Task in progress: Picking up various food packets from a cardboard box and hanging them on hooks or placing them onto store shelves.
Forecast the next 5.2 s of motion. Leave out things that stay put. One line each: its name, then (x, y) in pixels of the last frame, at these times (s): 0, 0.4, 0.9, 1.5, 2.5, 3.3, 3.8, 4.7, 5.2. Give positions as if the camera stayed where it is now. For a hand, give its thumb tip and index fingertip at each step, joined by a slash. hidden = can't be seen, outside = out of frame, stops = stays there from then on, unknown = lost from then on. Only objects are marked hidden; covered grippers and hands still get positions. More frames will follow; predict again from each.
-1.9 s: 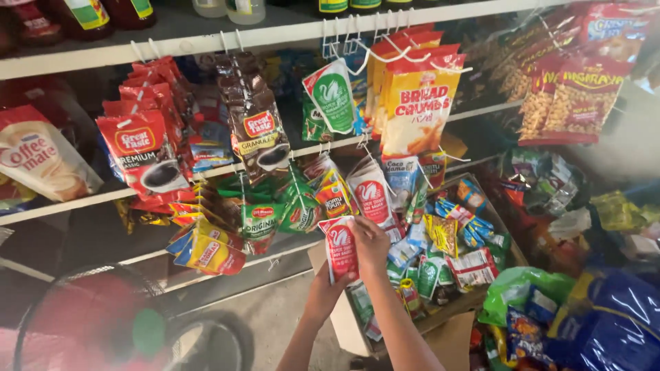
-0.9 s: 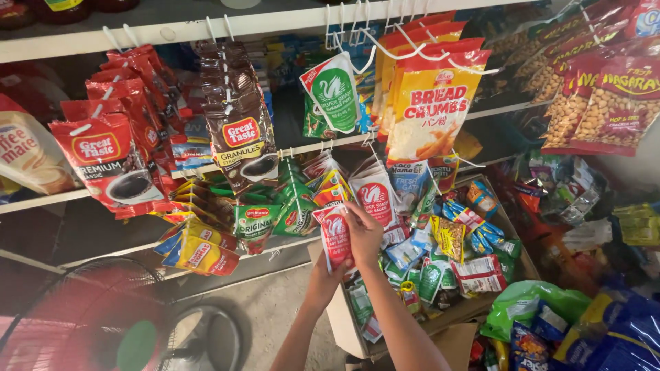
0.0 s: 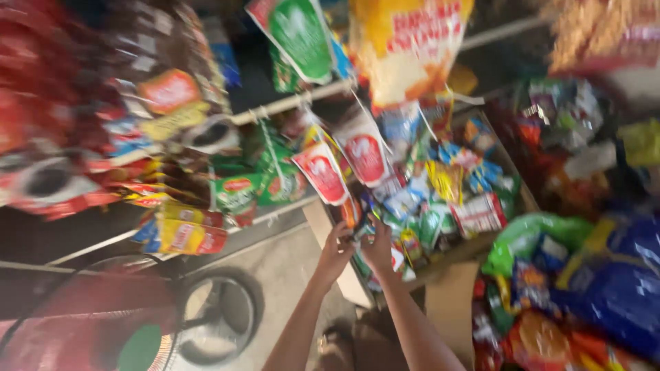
red and white Silver Swan soy sauce pouch: hidden (395, 263) (392, 260) (379, 267) (343, 243) (338, 214) stops
left hand: (353, 246)/(346, 223) (381, 286)/(379, 271) (384, 287)/(383, 278) (377, 291)/(368, 274) (356, 243)/(351, 235) (339, 207)/(341, 201) stops
right hand: (365, 234)/(372, 213) (395, 296)/(397, 285) (400, 280)/(403, 262) (380, 287)/(375, 281) (363, 264)/(358, 250) (356, 234)/(353, 215) (352, 233)/(351, 211) stops

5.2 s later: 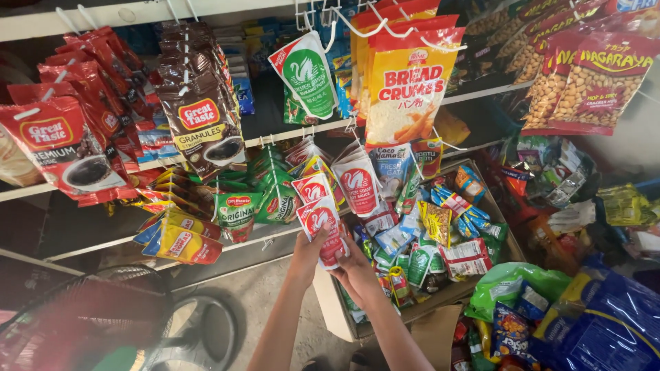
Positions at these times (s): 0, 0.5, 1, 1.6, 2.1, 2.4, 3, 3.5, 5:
red and white Silver Swan soy sauce pouch: (325, 232) (324, 228) (321, 212) stops
red and yellow Datu Puti pouch: (386, 286) (386, 286) (386, 286) (386, 286) (386, 286) (386, 286) (386, 286) (373, 308) (328, 276)
left hand: (326, 227)/(329, 222) (326, 224)/(328, 220) (323, 208)/(324, 203) (325, 239)/(322, 235) (357, 301)/(358, 298) (356, 320)/(356, 316) (350, 327)/(349, 324) (340, 314)/(343, 318) (318, 262)/(328, 261)
right hand: (339, 253)/(337, 235) (337, 250)/(335, 231) (334, 235)/(332, 217) (341, 244)/(348, 225) (377, 316)/(374, 307) (373, 335)/(371, 325) (369, 316)/(367, 308) (370, 327)/(366, 324) (335, 287)/(332, 281)

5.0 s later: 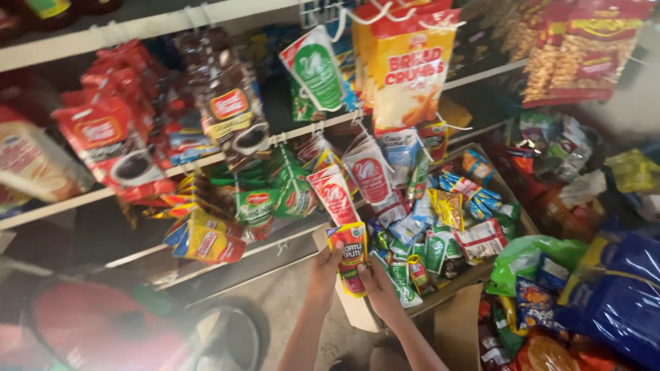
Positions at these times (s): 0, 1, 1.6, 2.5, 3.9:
red and yellow Datu Puti pouch: (351, 258) (394, 206) (376, 184) stops
left hand: (339, 245)/(349, 244) (393, 216)/(391, 190) (393, 218)/(387, 202) (387, 255)/(385, 240) (400, 294)/(399, 291)
right hand: (360, 268)/(355, 264) (409, 216)/(406, 193) (392, 195)/(393, 178) (387, 262)/(388, 242) (406, 302)/(410, 288)

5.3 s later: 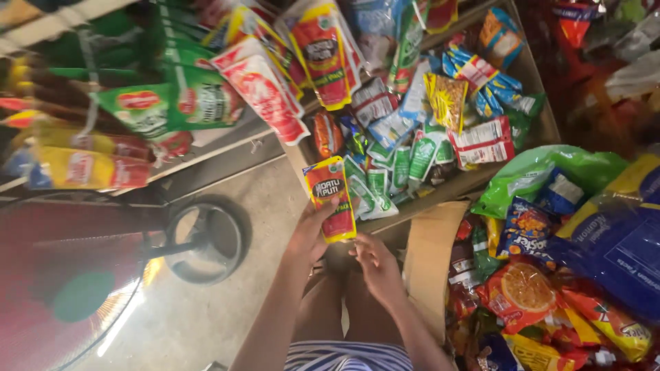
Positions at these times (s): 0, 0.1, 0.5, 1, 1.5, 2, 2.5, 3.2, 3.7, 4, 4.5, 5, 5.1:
red and yellow Datu Puti pouch: (331, 198) (323, 204) (300, 219) (288, 225) (305, 222) (333, 144) (331, 115) (329, 102) (319, 80) (314, 79) (330, 75) stops
left hand: (335, 202)/(339, 184) (327, 206)/(332, 189) (288, 212)/(307, 203) (252, 219)/(279, 204) (284, 210)/(302, 199) (329, 157)/(306, 123) (343, 137)/(311, 92) (340, 124)/(313, 78) (321, 96)/(298, 51) (315, 87)/(294, 42) (336, 161)/(318, 123) (349, 217)/(334, 178) (354, 224)/(343, 188)
right hand: (364, 254)/(352, 235) (362, 238)/(351, 228) (300, 257)/(301, 230) (294, 262)/(300, 241) (318, 220)/(307, 212) (346, 130)/(352, 120) (341, 100)/(339, 70) (346, 89)/(341, 55) (341, 71)/(326, 33) (343, 98)/(339, 61) (339, 158)/(329, 138) (356, 217)/(350, 202) (363, 228)/(357, 212)

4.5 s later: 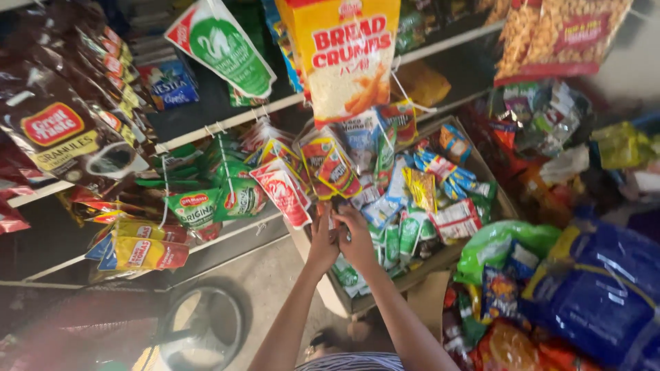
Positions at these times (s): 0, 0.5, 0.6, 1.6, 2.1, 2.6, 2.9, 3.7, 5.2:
blue and white Coco Mama pouch: (396, 185) (396, 185) (396, 185) (396, 185) (393, 189) (395, 188) (383, 207) (365, 249) (342, 246)
yellow snack packet: (421, 191) (421, 191) (421, 191) (421, 191) (421, 191) (412, 195) (415, 236) stops
left hand: (339, 233)/(327, 204) (350, 281)/(337, 247) (353, 287)/(345, 255) (371, 268)/(373, 261) (373, 249)/(371, 233) (366, 253)/(368, 233) (362, 252)/(363, 233) (343, 272)/(342, 254) (343, 275)/(341, 265)
right hand: (343, 230)/(336, 215) (355, 279)/(351, 266) (361, 289)/(356, 275) (392, 260)/(390, 250) (382, 222)/(382, 208) (370, 223)/(382, 195) (373, 229)/(374, 219) (377, 244)/(379, 235) (353, 270)/(360, 237)

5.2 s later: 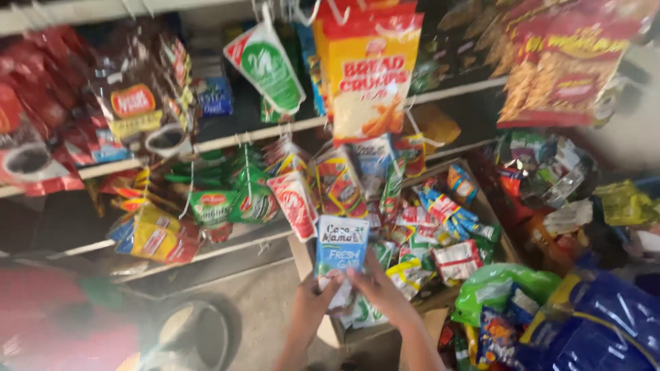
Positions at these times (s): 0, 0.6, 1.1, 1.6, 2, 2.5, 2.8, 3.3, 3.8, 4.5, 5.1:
blue and white Coco Mama pouch: (341, 255) (386, 231) (392, 214) (389, 205) (388, 199) (386, 195) (386, 193) (386, 193) (379, 189) (379, 163) (382, 167)
left hand: (339, 278)/(338, 270) (383, 250)/(375, 237) (390, 234)/(382, 222) (384, 230)/(373, 213) (382, 223)/(371, 206) (381, 218)/(368, 201) (382, 216)/(368, 198) (381, 217)/(370, 200) (378, 213)/(362, 198) (384, 202)/(368, 180) (379, 257)/(380, 236)
right hand: (349, 273)/(360, 245) (392, 259)/(397, 236) (399, 239)/(416, 206) (398, 228)/(410, 197) (397, 221)/(410, 188) (396, 211)/(406, 184) (401, 201)/(403, 183) (394, 194)/(408, 165) (385, 190)/(400, 162) (380, 173)/(396, 141) (384, 237)/(390, 208)

